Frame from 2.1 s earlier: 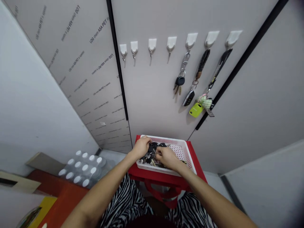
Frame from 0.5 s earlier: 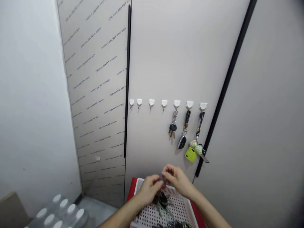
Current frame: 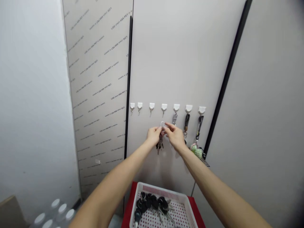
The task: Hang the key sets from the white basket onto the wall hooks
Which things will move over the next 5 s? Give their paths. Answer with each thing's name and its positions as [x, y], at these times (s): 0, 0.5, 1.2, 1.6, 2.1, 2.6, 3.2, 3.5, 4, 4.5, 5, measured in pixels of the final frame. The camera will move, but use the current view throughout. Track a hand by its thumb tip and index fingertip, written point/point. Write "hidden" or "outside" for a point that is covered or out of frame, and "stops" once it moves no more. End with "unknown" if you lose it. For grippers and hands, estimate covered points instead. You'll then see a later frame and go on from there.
key bunch on silver clip: [161, 138] [162, 130] stops
black keys on linked rings: hidden hidden hidden hidden hidden hidden [156, 194] [154, 183] [152, 157] [149, 116] [150, 121]
left hand: [162, 128]/[164, 134] [164, 119]/[166, 123] [157, 204]/[160, 201] [148, 201]/[153, 194] [141, 189]/[146, 187] [139, 191]/[145, 190] [153, 187]/[154, 190] [152, 177]/[152, 180] [151, 149]/[153, 152] [148, 112]/[150, 114] [142, 136]/[143, 135]
right hand: [164, 128]/[163, 124] [166, 122]/[163, 119] [174, 226]/[170, 223] [158, 204]/[155, 195] [155, 200]/[153, 197] [148, 195]/[147, 200] [158, 185]/[157, 187] [156, 174]/[156, 177] [152, 147]/[152, 148] [152, 112]/[150, 111] [156, 136]/[154, 134]

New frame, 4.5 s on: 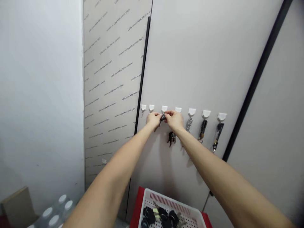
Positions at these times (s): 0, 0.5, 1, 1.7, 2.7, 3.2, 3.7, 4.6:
black keys on linked rings: [161, 120] [161, 126] stops
wide bunch of black-headed keys: hidden hidden hidden [177, 215] [169, 197] [168, 199] [156, 171] [149, 118]
left hand: [161, 116]/[162, 117] [153, 140]/[153, 139] [161, 213]/[163, 211] [161, 205]/[161, 208] [164, 194]/[166, 193] [162, 202]/[165, 198] [155, 174]/[156, 172] [148, 118]/[148, 122]
right hand: [165, 115]/[163, 114] [168, 141]/[166, 139] [173, 219]/[169, 214] [178, 208]/[178, 212] [173, 194]/[171, 196] [171, 196]/[171, 199] [159, 165]/[158, 169] [152, 113]/[149, 113]

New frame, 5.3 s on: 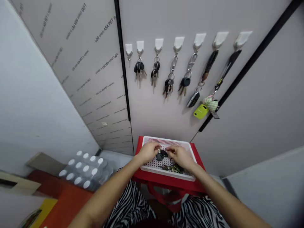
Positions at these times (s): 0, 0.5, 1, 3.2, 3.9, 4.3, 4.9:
lanyard key set with neon green tag: [209, 104] [209, 104] [209, 104] [209, 104] [209, 104] [209, 104] [215, 98]
small ring of black-headed keys: [164, 153] [163, 154] [163, 151] [129, 71] stops
left hand: [159, 150]/[162, 148] [153, 141]/[155, 139] [161, 148]/[164, 145] [164, 145]/[164, 150] [200, 99]/[174, 71] [206, 96]/[180, 68] [207, 94]/[199, 87]
right hand: [168, 151]/[164, 150] [169, 157]/[166, 158] [165, 145]/[164, 146] [175, 149]/[169, 148] [219, 94]/[239, 58] [213, 96]/[229, 64] [239, 66]/[229, 73]

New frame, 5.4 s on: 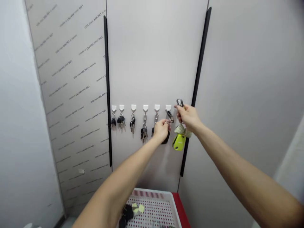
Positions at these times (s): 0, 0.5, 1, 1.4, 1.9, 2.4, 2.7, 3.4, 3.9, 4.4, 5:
lanyard key set with neon green tag: [181, 131] [175, 126] [163, 216] [157, 204] stops
car key fob with leather strap: [169, 127] [170, 117] [156, 205] [145, 210] [145, 210] [145, 210] [145, 210] [145, 210] hidden hidden hidden
round-headed keys on silver clip: [155, 125] [155, 125] [155, 125] [155, 125] [155, 123] [154, 122] [154, 121] [146, 133] hidden hidden hidden
key bunch on silver clip: [144, 130] [144, 130] [144, 130] [144, 130] [142, 119] [147, 121] [151, 122] [140, 133] hidden hidden hidden
black keys on linked rings: [133, 123] [133, 123] [133, 123] [133, 123] [137, 115] [135, 109] [127, 105] hidden hidden hidden hidden
wide bunch of black-headed keys: [121, 121] [121, 121] [121, 121] [121, 121] [121, 121] [121, 121] [121, 121] [121, 121] [121, 121] [122, 112] [136, 186]
small ring of black-headed keys: [114, 122] [114, 122] [114, 122] [114, 122] [114, 122] [114, 122] [114, 122] [114, 122] [114, 122] [112, 113] [129, 183]
left hand: [167, 123]/[171, 123] [169, 112]/[172, 104] [153, 197]/[160, 173] [137, 132]/[128, 124] [147, 122]/[147, 121] [132, 106]/[136, 112] [125, 103]/[129, 106] [131, 195]/[135, 186] [116, 126]/[113, 123] [105, 111]/[109, 113] [125, 180]/[128, 186]
right hand: [176, 107]/[175, 109] [172, 105]/[171, 104] [158, 187]/[155, 185] [155, 158]/[155, 160] unknown

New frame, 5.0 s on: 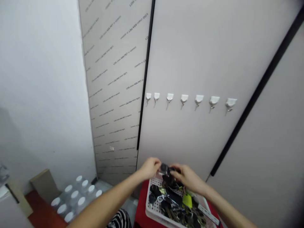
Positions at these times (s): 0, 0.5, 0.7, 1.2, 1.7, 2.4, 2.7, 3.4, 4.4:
car key fob with leather strap: hidden hidden hidden hidden hidden [171, 180] [179, 175] [194, 166] [231, 133]
left hand: [160, 165]/[162, 171] [178, 135]/[182, 152] [188, 123]/[191, 142] [191, 129]/[193, 148] [174, 182]/[174, 182] [173, 176]/[173, 174] [181, 170]/[180, 168] [192, 168]/[193, 165] unknown
right hand: [173, 173]/[168, 174] [211, 142]/[209, 160] [224, 132]/[218, 151] [221, 136]/[217, 156] [188, 186]/[185, 184] [183, 190]/[181, 188] [184, 181]/[181, 177] [196, 160]/[192, 161] [230, 119]/[228, 124]

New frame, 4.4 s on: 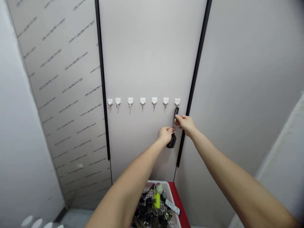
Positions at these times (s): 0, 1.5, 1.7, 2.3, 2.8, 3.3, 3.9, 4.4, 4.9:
lanyard key set with neon green tag: [158, 196] [147, 192] [147, 193] [151, 194] [153, 192] [159, 145] [163, 141] [163, 139] [158, 141]
right hand: [175, 116]/[175, 120] [151, 194]/[150, 192] [151, 194]/[151, 193] [148, 185]/[148, 184] [153, 161]/[150, 161] [161, 117]/[158, 123] [162, 112]/[162, 118] [163, 116]/[165, 122] [159, 151]/[159, 148]

